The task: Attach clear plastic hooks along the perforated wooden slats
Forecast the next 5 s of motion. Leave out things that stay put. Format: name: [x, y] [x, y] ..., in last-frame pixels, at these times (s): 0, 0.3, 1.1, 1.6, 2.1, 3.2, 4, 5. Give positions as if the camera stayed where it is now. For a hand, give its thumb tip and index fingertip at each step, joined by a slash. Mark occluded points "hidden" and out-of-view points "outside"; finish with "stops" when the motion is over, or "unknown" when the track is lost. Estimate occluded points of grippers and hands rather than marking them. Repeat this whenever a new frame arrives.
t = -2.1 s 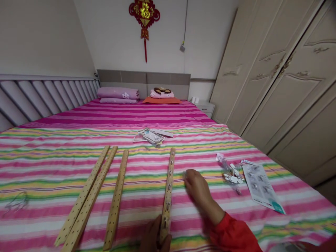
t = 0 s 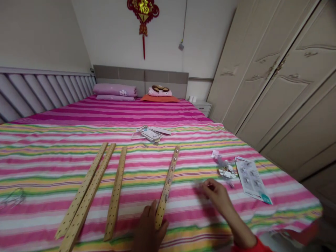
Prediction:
perforated wooden slat: [168, 184] [171, 178] [170, 177] [169, 182] [168, 182] [169, 179] [170, 175] [170, 175]
clear plastic hook: [201, 186] [227, 166] hidden hidden hidden hidden hidden hidden
left hand: [162, 219]/[157, 201] [164, 208]/[162, 191] [163, 207]/[164, 189] [171, 190]/[168, 180] [169, 190]/[169, 180] [171, 179]/[170, 171] [174, 170]/[172, 164] [173, 171]/[172, 164]
right hand: [201, 183]/[206, 189] [219, 165]/[220, 165] [184, 182]/[179, 183] [198, 170]/[196, 170] [175, 175]/[172, 177] [182, 159]/[182, 165] [173, 157]/[171, 158] [176, 150]/[174, 151]

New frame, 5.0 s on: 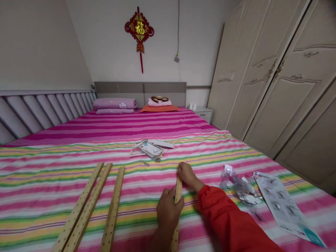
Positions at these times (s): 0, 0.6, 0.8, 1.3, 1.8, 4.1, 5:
perforated wooden slat: [177, 202] [176, 207] [170, 209] [138, 214] [138, 215] [153, 206] [155, 211]
shorter perforated wooden slat: [114, 210] [114, 210] [114, 210] [114, 210] [109, 222] [104, 215] [104, 215]
clear plastic hook: [180, 169] [210, 190] hidden hidden hidden hidden hidden
left hand: [180, 197]/[177, 186] [180, 196]/[177, 190] [173, 197]/[174, 199] [142, 191]/[138, 195] [111, 244]/[102, 228] outside/[159, 230] unknown
right hand: [181, 167]/[178, 169] [208, 187]/[205, 183] [192, 219]/[188, 215] [193, 220]/[189, 222] [194, 221]/[189, 223] [196, 222]/[190, 220] unknown

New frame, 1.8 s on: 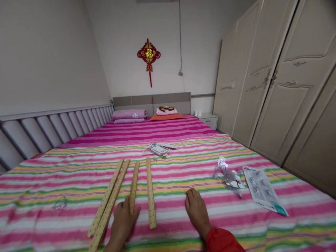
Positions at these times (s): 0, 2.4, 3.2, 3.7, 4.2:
perforated wooden slat: [150, 190] [161, 188] stops
left hand: [135, 203]/[128, 196] [163, 216]/[165, 204] unknown

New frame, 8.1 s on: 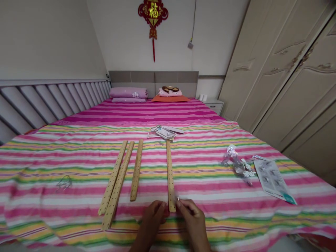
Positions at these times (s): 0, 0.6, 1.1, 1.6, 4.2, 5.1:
clear plastic hook: [175, 200] [173, 201] [172, 201] [172, 202] [178, 209] [178, 209]
left hand: [167, 202]/[167, 208] [167, 201]/[166, 207] [166, 202]/[168, 206] [164, 202]/[171, 193] [176, 187]/[172, 185] [171, 181]/[169, 185]
right hand: [178, 202]/[177, 204] [175, 203]/[174, 205] [174, 203]/[173, 206] [171, 203]/[173, 206] [205, 203]/[204, 207] [241, 155]/[238, 156]

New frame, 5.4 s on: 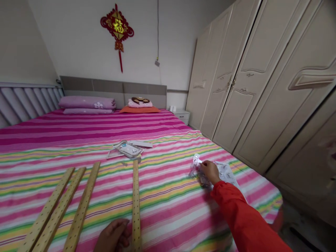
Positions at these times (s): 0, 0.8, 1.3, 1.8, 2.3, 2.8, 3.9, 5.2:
clear plastic hook: hidden [199, 162] [192, 168] [166, 192] [161, 197] [151, 201] [138, 220] [140, 223]
clear plastic hook: hidden hidden hidden [168, 189] [165, 191] [165, 192] [159, 212] [158, 212]
left hand: [131, 219]/[129, 226] [130, 219]/[129, 225] [129, 219]/[128, 221] [162, 199]/[161, 188] [158, 201]/[158, 197] [152, 201]/[151, 200] [138, 227]/[137, 218] [135, 236]/[135, 234]
right hand: [201, 163]/[201, 167] [200, 156]/[202, 161] [193, 162]/[193, 163] [169, 186]/[170, 183] [164, 190]/[165, 185] [164, 191]/[167, 187] [159, 216]/[159, 215] [151, 226]/[152, 218]

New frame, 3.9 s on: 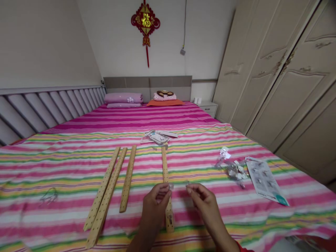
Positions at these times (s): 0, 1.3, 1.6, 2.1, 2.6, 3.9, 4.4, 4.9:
clear plastic hook: [171, 187] [173, 189] [173, 195] [174, 195] [174, 195] [168, 192] stops
left hand: [171, 191]/[169, 186] [171, 195]/[170, 195] [173, 193]/[169, 192] [169, 197]/[167, 194] [169, 202]/[167, 199] [164, 193]/[163, 193] [163, 191]/[164, 188] [165, 193]/[166, 187]
right hand: [188, 188]/[187, 188] [182, 193]/[181, 188] [175, 202]/[180, 193] [179, 194]/[182, 192] [179, 193]/[181, 194] [171, 185]/[172, 188] stops

